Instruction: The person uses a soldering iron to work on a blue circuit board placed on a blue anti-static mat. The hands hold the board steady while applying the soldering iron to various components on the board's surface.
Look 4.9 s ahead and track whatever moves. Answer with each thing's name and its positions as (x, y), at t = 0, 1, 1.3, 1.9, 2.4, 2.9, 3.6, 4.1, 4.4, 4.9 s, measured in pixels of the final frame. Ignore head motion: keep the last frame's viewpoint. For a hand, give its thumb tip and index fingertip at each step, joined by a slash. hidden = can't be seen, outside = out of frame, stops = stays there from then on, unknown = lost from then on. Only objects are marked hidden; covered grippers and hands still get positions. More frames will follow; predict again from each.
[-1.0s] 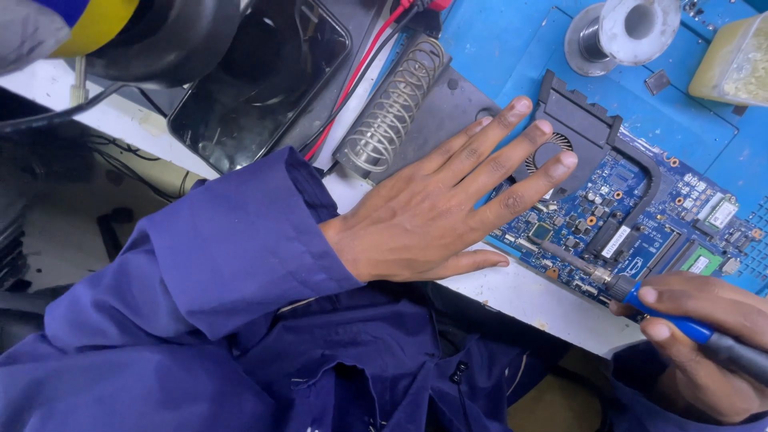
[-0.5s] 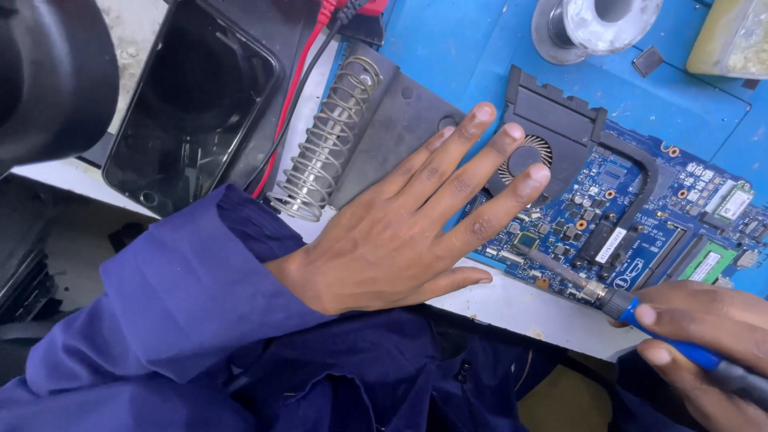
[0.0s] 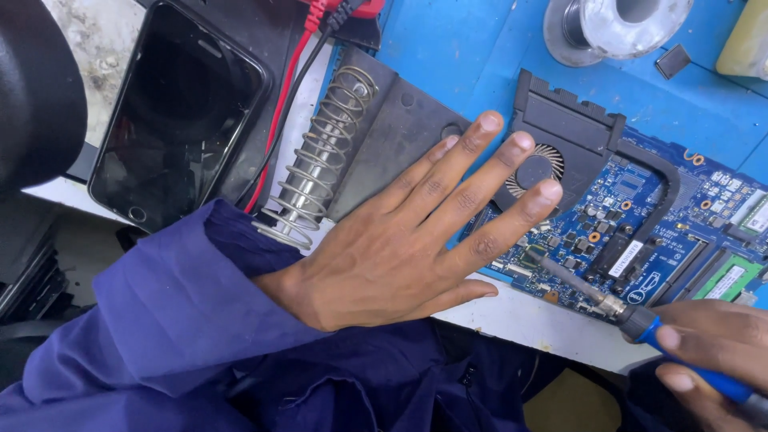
blue-handled soldering iron: (650, 330) (655, 329) (651, 333) (654, 331) (659, 328) (652, 327) (652, 331) (658, 328) (656, 329) (671, 339)
right hand: (669, 370)/(657, 329) (674, 368)/(661, 330) (672, 372)/(656, 332) (674, 373)/(660, 331) (680, 366)/(665, 325) (674, 368)/(662, 330) (677, 365)/(665, 331) (678, 367)/(664, 329) (680, 369)/(664, 334) (697, 360)/(670, 338)

